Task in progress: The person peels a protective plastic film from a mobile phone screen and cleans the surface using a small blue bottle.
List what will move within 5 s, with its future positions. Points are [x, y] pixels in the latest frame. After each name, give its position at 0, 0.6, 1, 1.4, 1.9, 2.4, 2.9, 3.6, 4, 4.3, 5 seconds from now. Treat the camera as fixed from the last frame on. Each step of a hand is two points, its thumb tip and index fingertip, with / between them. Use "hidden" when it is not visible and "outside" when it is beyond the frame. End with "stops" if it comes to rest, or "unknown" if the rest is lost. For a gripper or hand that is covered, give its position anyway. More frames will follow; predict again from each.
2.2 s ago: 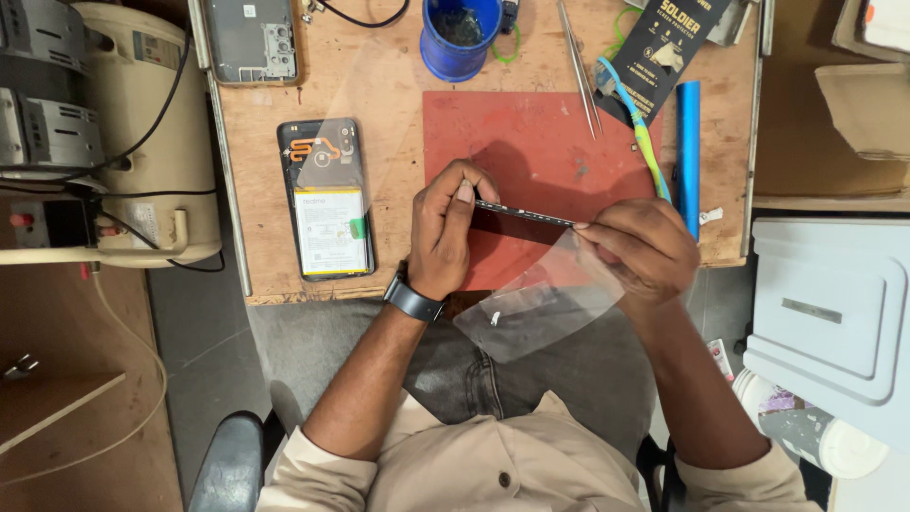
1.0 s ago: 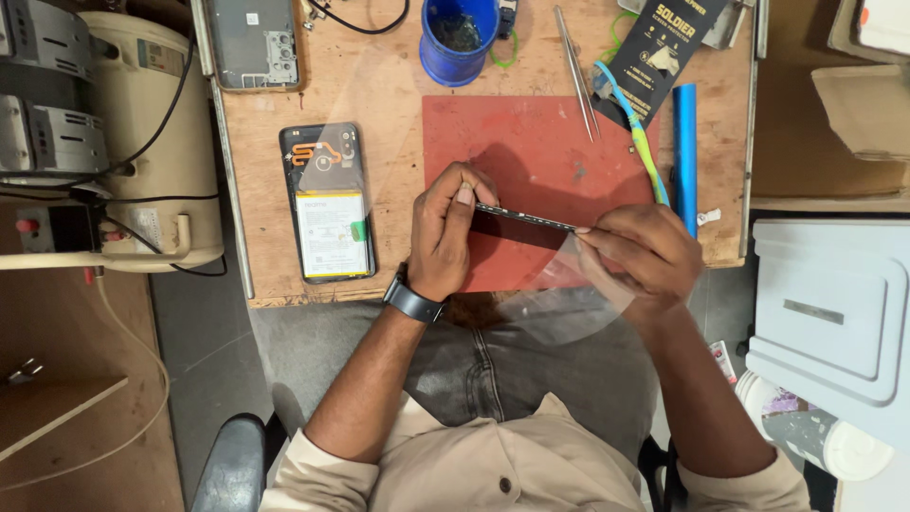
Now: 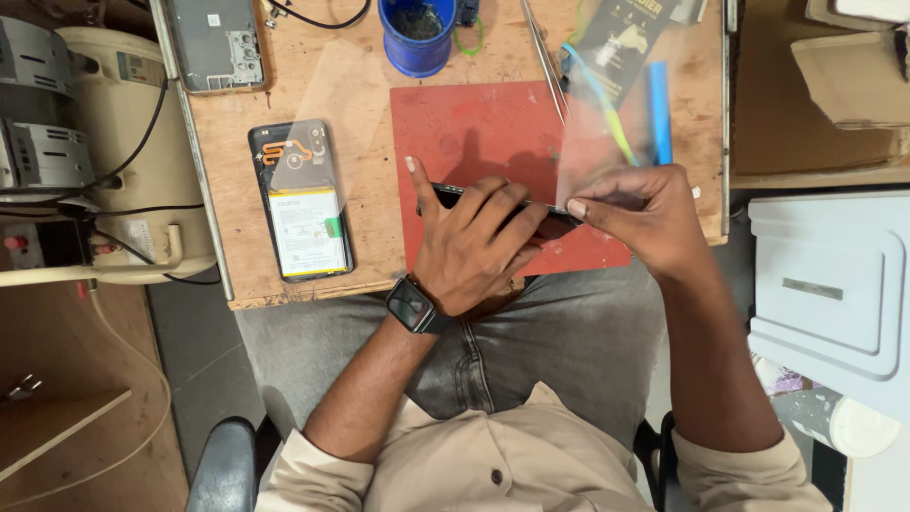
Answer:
clear plastic film sheet: [614, 107] [673, 133] [614, 282] [563, 288] [563, 290] [558, 285] [602, 264] [610, 133] [626, 116] [644, 126] [620, 144]
left hand: [537, 248]/[539, 208] [527, 235]/[538, 208] [521, 227]/[537, 209] [518, 225]/[537, 210] [519, 224]/[538, 208] [523, 226]/[541, 209] [526, 249]/[546, 219] [523, 241]/[550, 220] [523, 242]/[552, 214] [523, 263]/[553, 215] [539, 228]/[556, 218]
right hand: [578, 210]/[577, 203] [595, 208]/[599, 196] [590, 237]/[590, 204] [584, 219]/[589, 206] [586, 218]/[593, 208] [582, 220]/[588, 205] [584, 222]/[583, 211] [581, 218]/[581, 208] [585, 216]/[586, 211] stops

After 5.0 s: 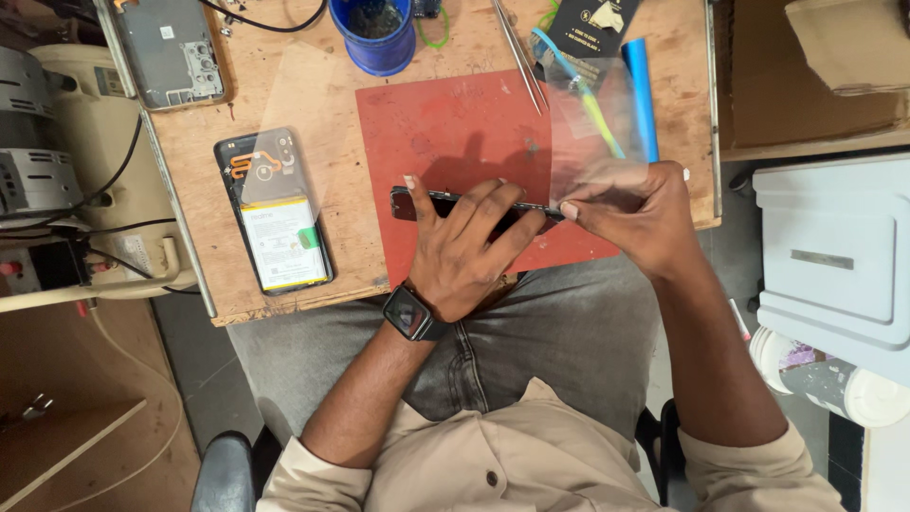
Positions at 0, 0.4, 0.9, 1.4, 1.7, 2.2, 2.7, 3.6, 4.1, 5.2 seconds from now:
clear plastic film sheet: [597, 131] [599, 119] [596, 116] [594, 128] [606, 105] [622, 137] [584, 112] [593, 124] [623, 122] [622, 117]

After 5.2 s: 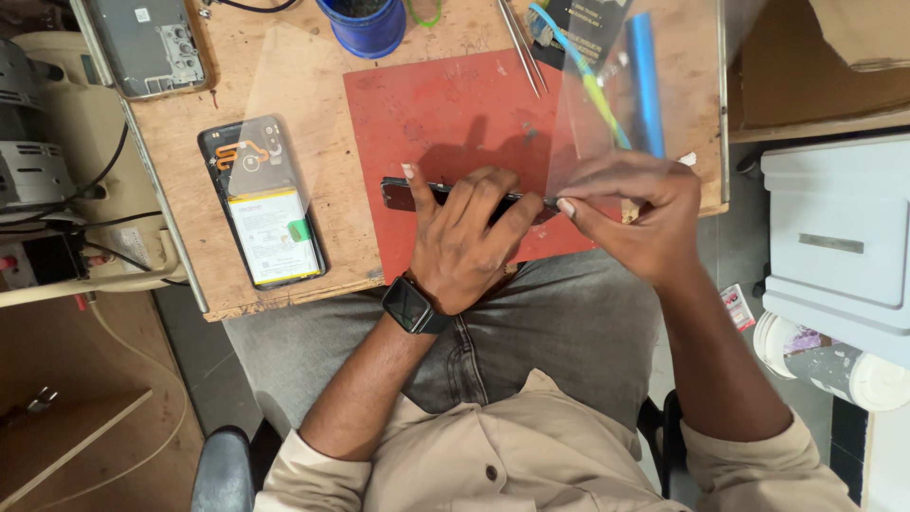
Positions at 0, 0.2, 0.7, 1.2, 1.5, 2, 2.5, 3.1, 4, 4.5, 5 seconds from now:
clear plastic film sheet: [626, 97] [599, 103] [597, 107] [689, 96] [697, 226] [573, 259] [570, 262] [563, 269] [578, 273] [625, 286] [665, 154]
left hand: [509, 213]/[532, 197] [512, 212]/[535, 199] [524, 211]/[537, 201] [511, 216]/[537, 201] [519, 207]/[535, 200] [508, 202]/[533, 202] [513, 203]/[533, 199] [517, 208]/[530, 202] [508, 194]/[528, 201] stops
right hand: [566, 204]/[566, 190] [568, 205]/[570, 197] [568, 204]/[569, 197] [607, 183]/[615, 177] [605, 192]/[623, 198] [576, 230]/[580, 229] [568, 231]/[576, 226] [559, 231]/[566, 226] [567, 210]/[573, 204] [569, 199]/[579, 198] [593, 182]/[598, 171]

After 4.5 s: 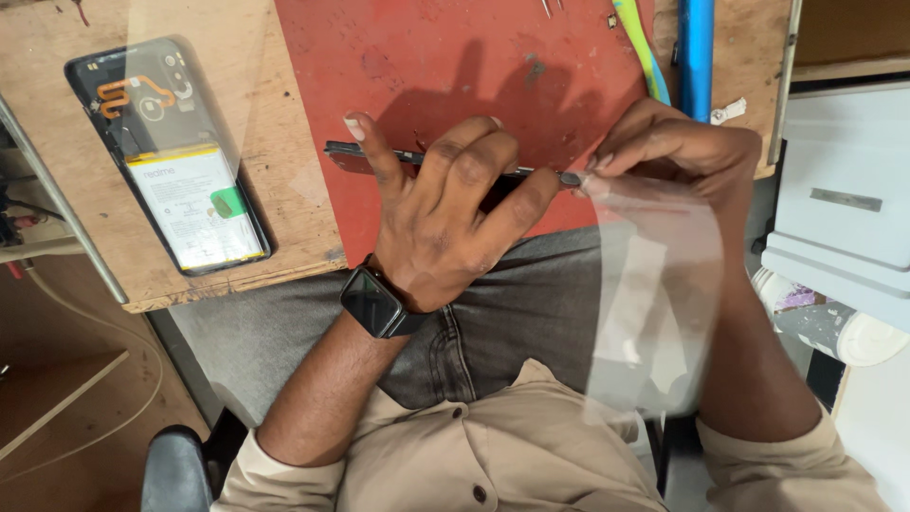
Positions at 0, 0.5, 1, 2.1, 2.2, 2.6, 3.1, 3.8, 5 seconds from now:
clear plastic film sheet: [651, 296] [736, 126] [740, 160] [659, 263] [657, 255] [674, 288] [674, 288] [687, 291] [655, 354]
left hand: [505, 163]/[538, 175] [502, 166]/[539, 167] [497, 161]/[536, 150] [504, 168]/[537, 159] [510, 170]/[539, 162] [508, 171]/[546, 168] [514, 173]/[547, 173] [517, 177]/[539, 187] [513, 182]/[536, 199]
right hand: [588, 177]/[601, 176] [626, 159]/[634, 143] [596, 162]/[623, 161] [599, 184]/[601, 172] [589, 180]/[596, 172] [598, 196]/[600, 177] [610, 220]/[595, 181] [599, 211]/[599, 197] [597, 219]/[602, 199]

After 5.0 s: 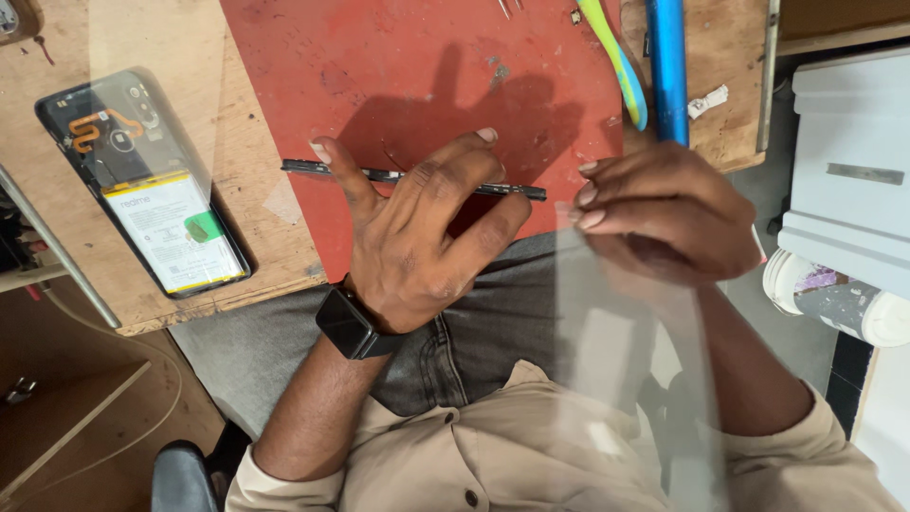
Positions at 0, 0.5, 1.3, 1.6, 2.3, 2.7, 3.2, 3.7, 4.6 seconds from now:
clear plastic film sheet: [633, 363] [549, 283] [539, 288] [555, 282] [578, 331] [543, 258] [535, 266] [528, 277] [668, 337]
left hand: [484, 191]/[507, 207] [488, 191]/[508, 201] [490, 192]/[508, 199] [484, 188]/[514, 192] [494, 188]/[507, 196] [497, 194]/[509, 190] stops
right hand: [569, 225]/[571, 205] [547, 235]/[564, 221] [539, 229]/[562, 216] [544, 189]/[564, 197] [553, 198]/[583, 200] [533, 214]/[558, 214] [528, 222]/[551, 220] [532, 224]/[552, 219] [538, 188]/[557, 188]

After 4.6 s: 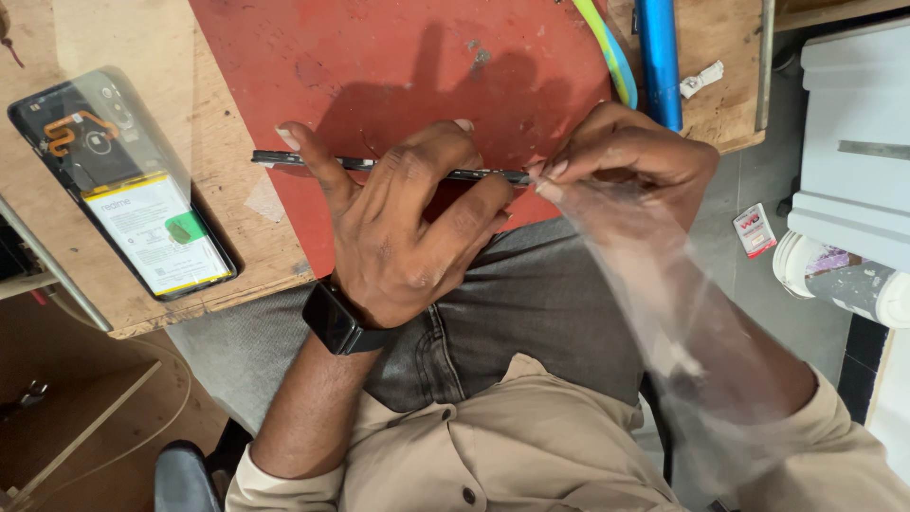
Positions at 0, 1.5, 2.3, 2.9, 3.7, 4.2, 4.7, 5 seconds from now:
clear plastic film sheet: [675, 334] [547, 303] [709, 297] [592, 326] [562, 306] [540, 307] [522, 301] [525, 313]
left hand: [494, 192]/[504, 183] [474, 186]/[495, 189] [472, 176]/[490, 184] [484, 181]/[495, 182] [485, 184]/[499, 180] [495, 191]/[500, 181] [495, 193]/[495, 185] [500, 197]/[497, 184]
right hand: [536, 179]/[556, 179] [529, 206]/[549, 211] [561, 181]/[578, 153] [542, 203]/[569, 199] [532, 216]/[549, 198] [530, 206]/[553, 205] [526, 216]/[542, 222] [525, 215]/[545, 221]

